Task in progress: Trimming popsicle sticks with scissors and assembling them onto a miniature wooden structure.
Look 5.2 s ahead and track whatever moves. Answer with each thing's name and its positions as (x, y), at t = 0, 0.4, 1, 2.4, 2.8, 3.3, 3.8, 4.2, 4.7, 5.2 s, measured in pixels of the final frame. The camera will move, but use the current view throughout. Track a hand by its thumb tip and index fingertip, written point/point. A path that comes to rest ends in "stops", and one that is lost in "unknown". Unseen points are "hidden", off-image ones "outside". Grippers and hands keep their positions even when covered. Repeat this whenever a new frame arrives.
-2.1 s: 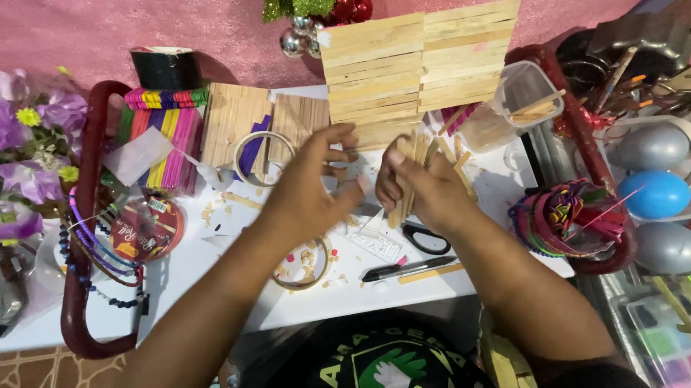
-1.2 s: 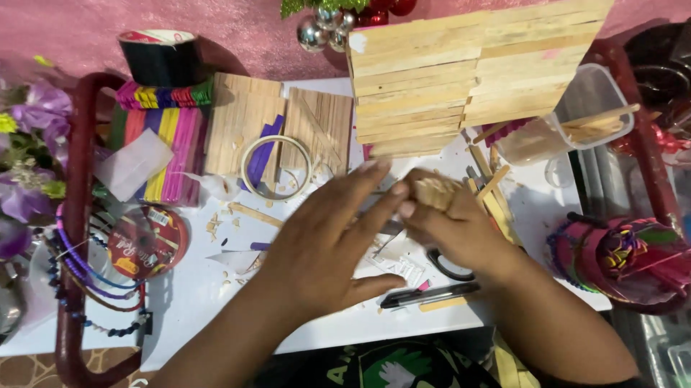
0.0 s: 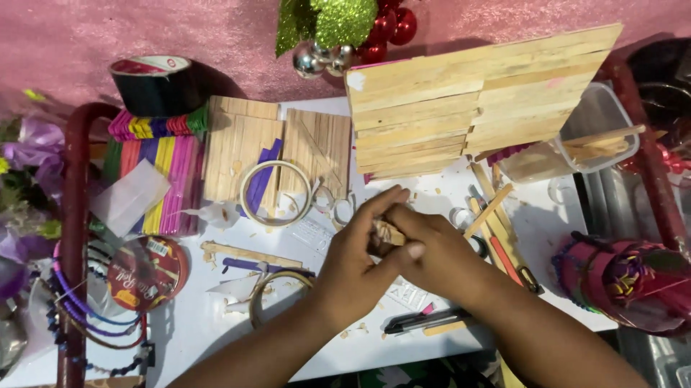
bundle of plain popsicle sticks: (389, 233) (374, 219) (339, 211) (380, 233) (361, 237) (383, 278) (393, 304) (357, 223) (370, 225) (369, 222)
plain wooden popsicle stick: hidden hidden hidden (407, 230) (442, 222) (435, 248) (436, 255) (428, 238) (406, 239) (433, 213)
left hand: (415, 249)/(402, 190) (373, 221)/(388, 196) (342, 203)/(363, 196) (388, 239)/(400, 253) (407, 284)/(402, 226) (423, 318)/(418, 270) (429, 327)/(427, 279) (361, 230)/(376, 248) (385, 235)/(382, 228) (383, 230)/(395, 221)
right hand: (399, 249)/(382, 223) (383, 240)/(377, 226) (394, 231)/(387, 216) (413, 224)/(418, 204) (469, 186)/(488, 171) (461, 201)/(463, 191) (454, 212)/(442, 189) (438, 230)/(437, 217) (411, 232)/(411, 223) (437, 212)/(442, 203)

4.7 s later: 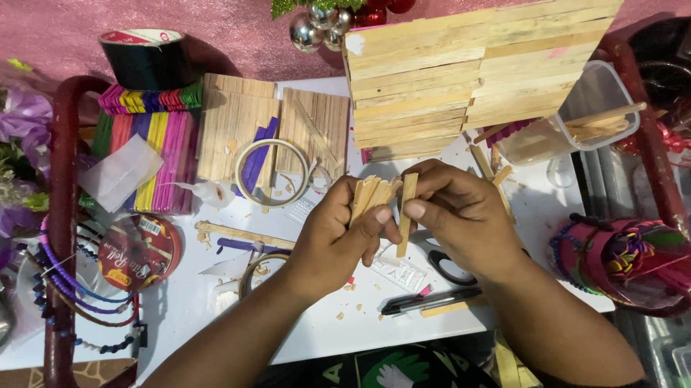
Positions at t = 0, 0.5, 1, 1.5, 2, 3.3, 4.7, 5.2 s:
bundle of plain popsicle sticks: (369, 200) (368, 199) (330, 187) (321, 183) (316, 183) (364, 210) (310, 214) (302, 211)
plain wooden popsicle stick: (406, 214) (433, 188) (393, 196) (381, 198) (380, 197) hidden hidden hidden
stacked pair of plain popsicle sticks: hidden (399, 219) (358, 189) (357, 178) (355, 179) (400, 210) (407, 196) (405, 200)
left hand: (385, 209)/(381, 205) (382, 205)/(394, 200) (354, 193)/(359, 184) (351, 189)/(349, 186) (350, 188)/(346, 184) (393, 213)/(393, 210) (361, 213)/(357, 197) (358, 210)/(352, 201)
right hand: (411, 207)/(411, 198) (437, 187)/(443, 177) (400, 205)/(401, 199) (388, 207)/(387, 198) (395, 200)/(382, 192) (407, 200)/(404, 185) (443, 205)/(440, 182) (443, 204)/(433, 188)

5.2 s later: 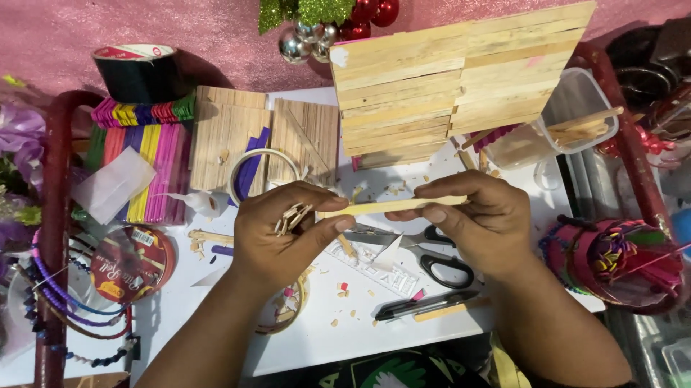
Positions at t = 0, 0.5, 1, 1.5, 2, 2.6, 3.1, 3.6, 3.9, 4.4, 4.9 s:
bundle of plain popsicle sticks: (293, 219) (355, 235) (320, 211) (319, 221) (277, 222) (245, 215) (274, 220) (293, 222) (333, 244) (348, 248) (335, 241)
black-handled scissors: (410, 242) (410, 242) (410, 242) (425, 253) (441, 261) (413, 278) (481, 240) (532, 195) (485, 249) (455, 262) (430, 255)
stacked pair of plain popsicle sticks: (393, 206) (376, 215) (359, 202) (357, 204) (321, 197) (293, 183) (317, 192) (334, 199) (377, 226) (388, 234) (376, 224)
short stick with white tape scrap: (347, 246) (347, 246) (347, 246) (347, 246) (360, 215) (362, 243) (354, 292) stops
left hand: (348, 217)/(341, 207) (359, 231)/(361, 221) (345, 214)/(336, 212) (345, 219)/(357, 199) (309, 217)/(313, 186) (285, 206)/(280, 172) (306, 214)/(307, 179) (321, 219)/(326, 186) (354, 246)/(369, 217) (357, 253)/(388, 226) (357, 245)/(373, 214)
right hand: (430, 209)/(420, 193) (394, 229)/(380, 222) (441, 253)/(433, 239) (454, 277)/(431, 241) (459, 304)/(441, 254) (438, 333)/(417, 270) (483, 282)/(465, 230) (539, 230)/(524, 232) (494, 299)/(466, 253) (465, 316)/(440, 267) (440, 300)/(421, 254)

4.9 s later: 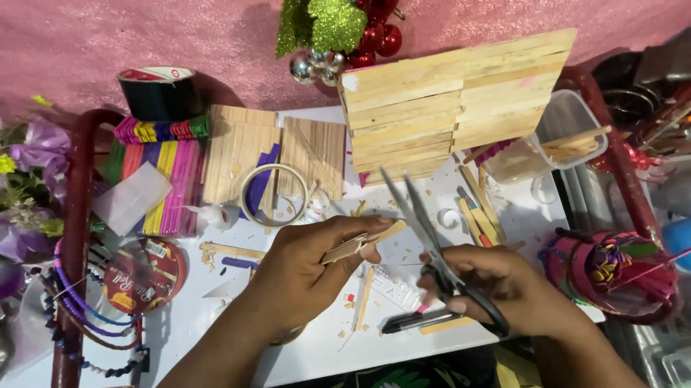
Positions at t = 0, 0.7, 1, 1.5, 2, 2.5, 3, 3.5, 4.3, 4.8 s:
bundle of plain popsicle sticks: (348, 249) (355, 249) (357, 249) (358, 249) (361, 253) (289, 224) (373, 285) (341, 263) (368, 268) (371, 268)
black-handled scissors: (437, 262) (440, 262) (438, 261) (437, 260) (435, 263) (438, 246) (423, 254) (454, 246) (440, 274) (435, 269)
stacked pair of plain popsicle sticks: (387, 233) (387, 235) (386, 236) (387, 237) (396, 240) (328, 199) (384, 267) (375, 240) (395, 251) (396, 251)
left hand: (368, 252)/(383, 223) (363, 256)/(388, 225) (364, 256)/(390, 226) (368, 255)/(394, 227) (373, 259)/(397, 229) (321, 221)/(326, 198) (330, 288)/(388, 239) (340, 262)/(370, 228) (367, 276)/(396, 243) (370, 275)/(394, 245)
right hand: (447, 307)/(427, 263) (456, 311)/(433, 257) (455, 309)/(433, 255) (449, 309)/(434, 255) (457, 315)/(422, 270) (446, 282)/(451, 248) (454, 268)/(441, 238) (458, 301)/(460, 247) (454, 328)/(431, 277) (448, 327)/(428, 276)

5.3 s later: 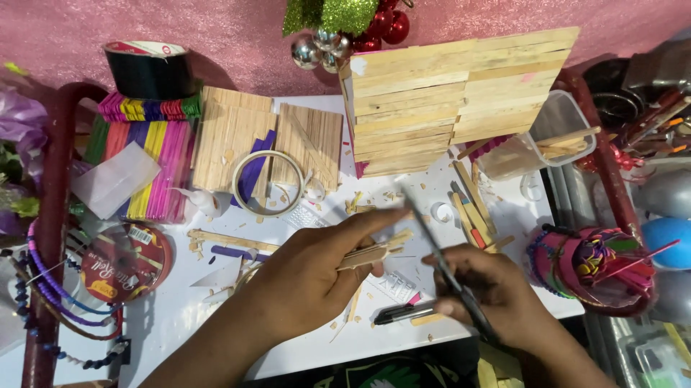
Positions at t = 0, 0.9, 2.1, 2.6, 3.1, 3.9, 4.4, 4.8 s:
bundle of plain popsicle sticks: (363, 258) (345, 264) (358, 243) (362, 242) (363, 239) (366, 227) (405, 214) (401, 208)
black-handled scissors: (441, 261) (439, 224) (435, 251) (431, 250) (432, 250) (378, 281) (373, 277) (367, 265)
stacked pair of plain popsicle sticks: (397, 239) (390, 223) (397, 226) (396, 226) (397, 227) (396, 223) hidden hidden
left hand: (358, 260)/(404, 207) (383, 237)/(367, 204) (345, 243)/(379, 221) (342, 244)/(377, 222) (347, 244)/(378, 221) (350, 236)/(359, 228) (377, 216)/(386, 215) (384, 216)/(393, 210)
right hand: (433, 311)/(427, 266) (417, 251)/(431, 202) (438, 313)/(420, 258) (434, 307)/(411, 254) (421, 305)/(411, 253) (410, 307)/(395, 279) (403, 295)/(381, 270) (398, 289)/(384, 271)

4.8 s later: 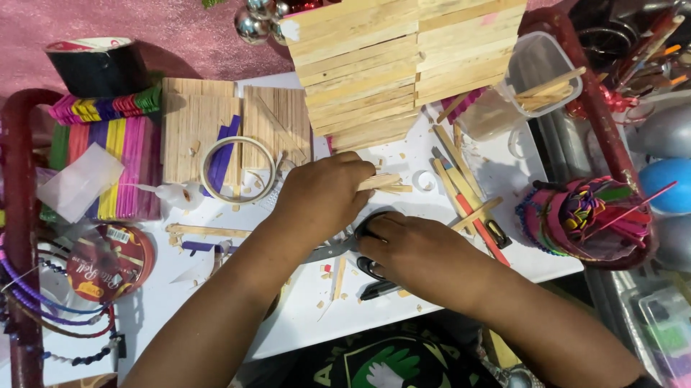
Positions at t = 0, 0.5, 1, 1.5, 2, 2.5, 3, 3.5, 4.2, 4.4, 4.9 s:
bundle of plain popsicle sticks: (377, 182) (374, 177) (347, 186) (325, 206) (328, 204) (325, 206) (324, 207) (319, 204) hidden hidden hidden
stacked pair of plain popsicle sticks: hidden hidden (372, 169) (366, 175) (370, 171) (363, 170) (363, 174) (360, 182) (338, 190) (337, 189) (329, 222)
left hand: (359, 192)/(369, 185) (359, 186)/(365, 177) (328, 201)/(328, 185) (293, 215)/(303, 208) (287, 225)/(303, 214) (295, 221)/(297, 215) (299, 216)/(293, 220) (301, 204)/(302, 205) (320, 197)/(321, 160) (316, 191)/(323, 164) (323, 217)/(328, 208)
right hand: (382, 264)/(365, 248) (398, 210)/(408, 209) (416, 168)/(406, 158) (401, 181)/(401, 181) (413, 175)/(409, 172) (415, 179)/(407, 173) (413, 181)/(407, 177) (410, 184)/(404, 178) (386, 207)/(378, 197) (382, 201)/(376, 193) (425, 179)/(412, 179)

